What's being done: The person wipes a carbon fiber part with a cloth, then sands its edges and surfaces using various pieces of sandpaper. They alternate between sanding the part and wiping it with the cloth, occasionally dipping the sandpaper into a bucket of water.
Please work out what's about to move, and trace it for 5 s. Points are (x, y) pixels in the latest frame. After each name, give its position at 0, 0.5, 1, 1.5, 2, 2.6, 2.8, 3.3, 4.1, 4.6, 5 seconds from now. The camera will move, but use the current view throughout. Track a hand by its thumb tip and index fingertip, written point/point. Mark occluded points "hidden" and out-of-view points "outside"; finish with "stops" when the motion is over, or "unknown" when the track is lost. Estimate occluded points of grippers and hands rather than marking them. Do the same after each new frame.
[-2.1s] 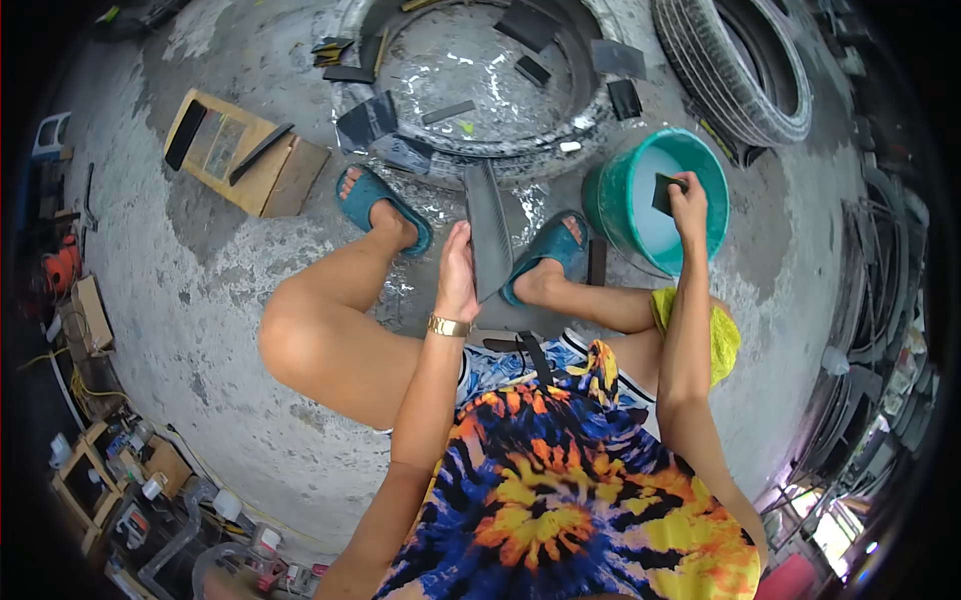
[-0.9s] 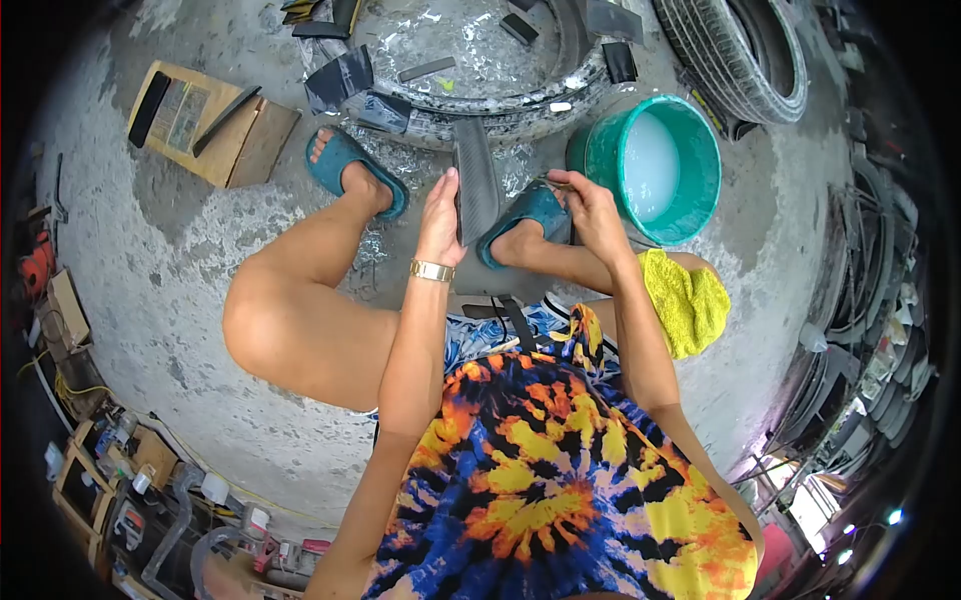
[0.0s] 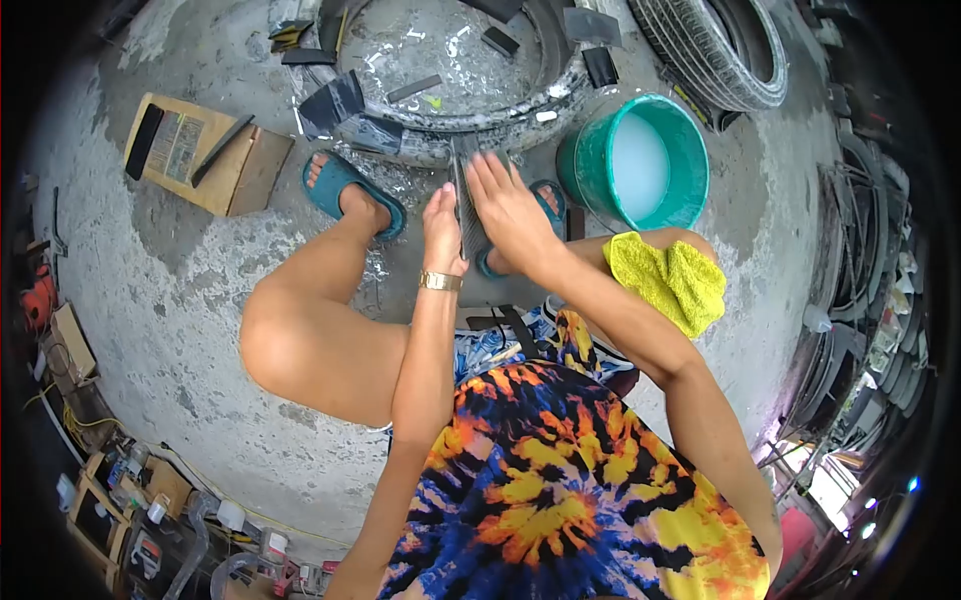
carbon fiber part: (467, 202) (471, 205) (468, 203) (468, 193) (467, 192) (471, 192) (466, 198) (470, 200) (471, 199) (467, 176) (466, 176)
left hand: (448, 184)/(465, 182) (449, 184)/(462, 183) (448, 184)/(464, 183) (448, 184)/(463, 183) (448, 186)/(464, 185) (450, 184)/(465, 183) (449, 186)/(464, 186) (450, 185)/(467, 186) (451, 186)/(467, 187) (447, 160)/(461, 160) (447, 158)/(463, 163)
right hand: (490, 213)/(476, 171) (486, 201)/(478, 162) (486, 213)/(475, 179) (486, 228)/(473, 191) (488, 229)/(476, 194) (496, 231)/(481, 194) (489, 216)/(477, 178) (492, 213)/(481, 178) (484, 191)/(473, 158) (476, 149)/(468, 118) (477, 151)/(467, 120)

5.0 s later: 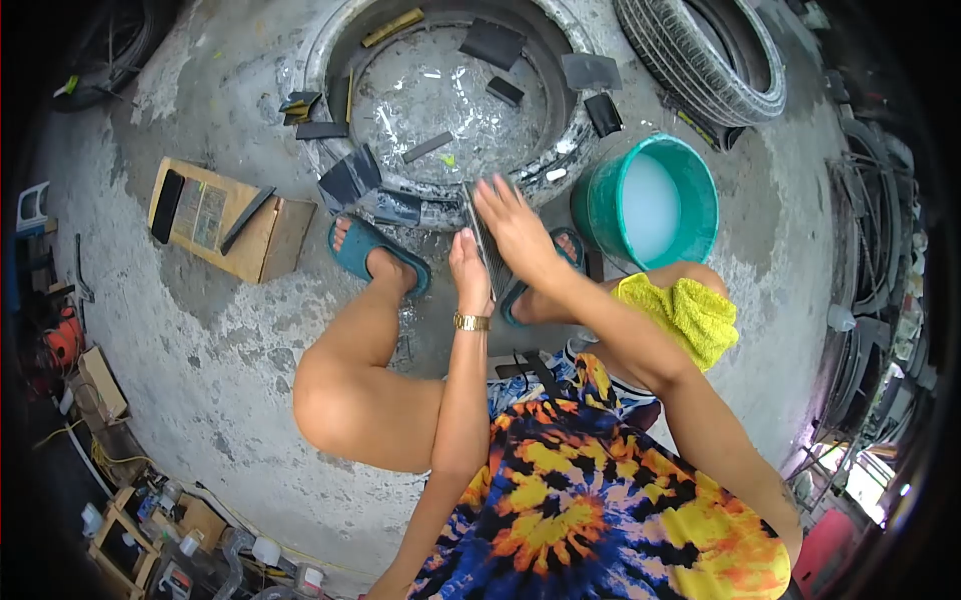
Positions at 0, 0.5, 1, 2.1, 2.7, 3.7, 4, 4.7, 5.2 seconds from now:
right hand: (492, 218)/(480, 188) (491, 210)/(475, 179) (499, 221)/(477, 189) (493, 222)/(483, 187) (489, 186)/(471, 162) (493, 215)/(479, 186) (490, 215)/(479, 187) (496, 220)/(477, 192) (504, 242)/(490, 213)

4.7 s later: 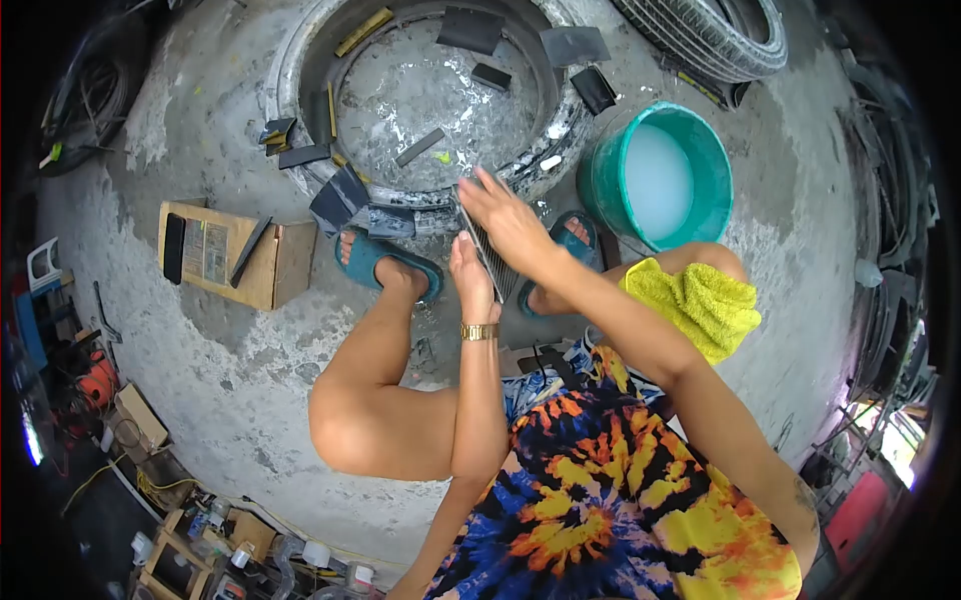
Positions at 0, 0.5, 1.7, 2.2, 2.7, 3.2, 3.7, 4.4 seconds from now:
carbon fiber part: (486, 247) (481, 238) (457, 269) (497, 293) (535, 296) (591, 298) (645, 350) (630, 390)
yellow cloth: (694, 307) (694, 307) (694, 307) (697, 323) (708, 333) stops
left hand: (463, 232)/(480, 223) (460, 230)/(478, 224) (432, 267)/(454, 257) (462, 290)/(487, 274) (499, 292)/(519, 277) (566, 286)/(585, 278) (634, 330)/(631, 348) (620, 385)/(618, 397)
right hand: (491, 222)/(467, 195) (501, 245)/(483, 217) (502, 218)/(479, 177) (686, 319)/(696, 284) (742, 337)/(757, 320) (713, 395)/(720, 380) (654, 386)/(657, 362) (665, 355)/(665, 329)

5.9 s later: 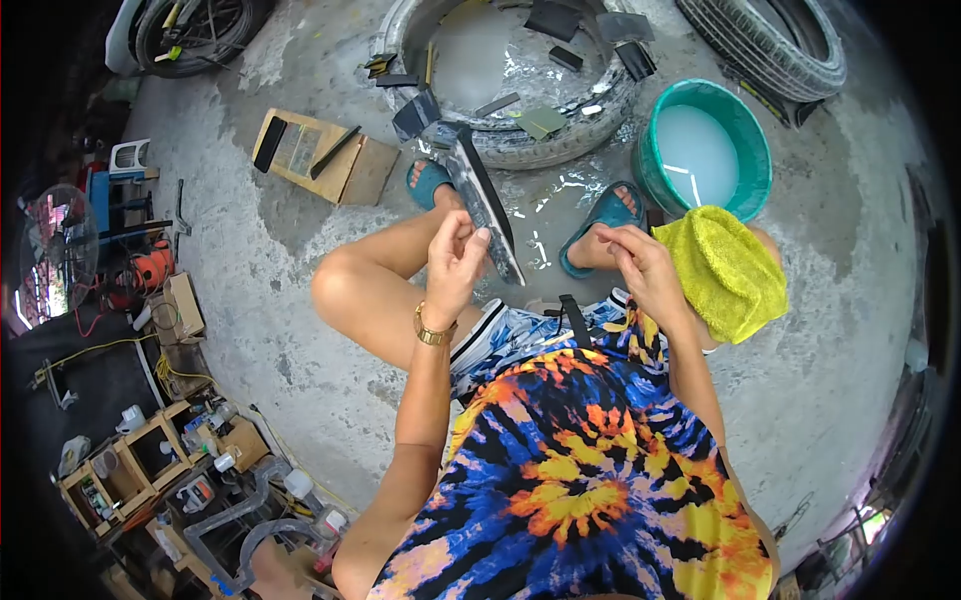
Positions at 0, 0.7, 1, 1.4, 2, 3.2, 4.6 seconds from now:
carbon fiber part: (486, 207) (551, 237) (542, 228) (546, 217) (545, 215) (558, 210) (533, 208)
left hand: (482, 229)/(478, 229) (517, 250)/(527, 238) (390, 258)/(381, 246) (392, 331)/(399, 322) (393, 270)/(408, 256) (542, 278)/(536, 245) (517, 250)/(504, 196)
right hand: (619, 251)/(603, 232) (591, 169)/(519, 177) (605, 165)/(517, 158) (622, 158)/(528, 144) (631, 165)/(535, 142) (650, 174)/(552, 138) (530, 143)/(528, 78)

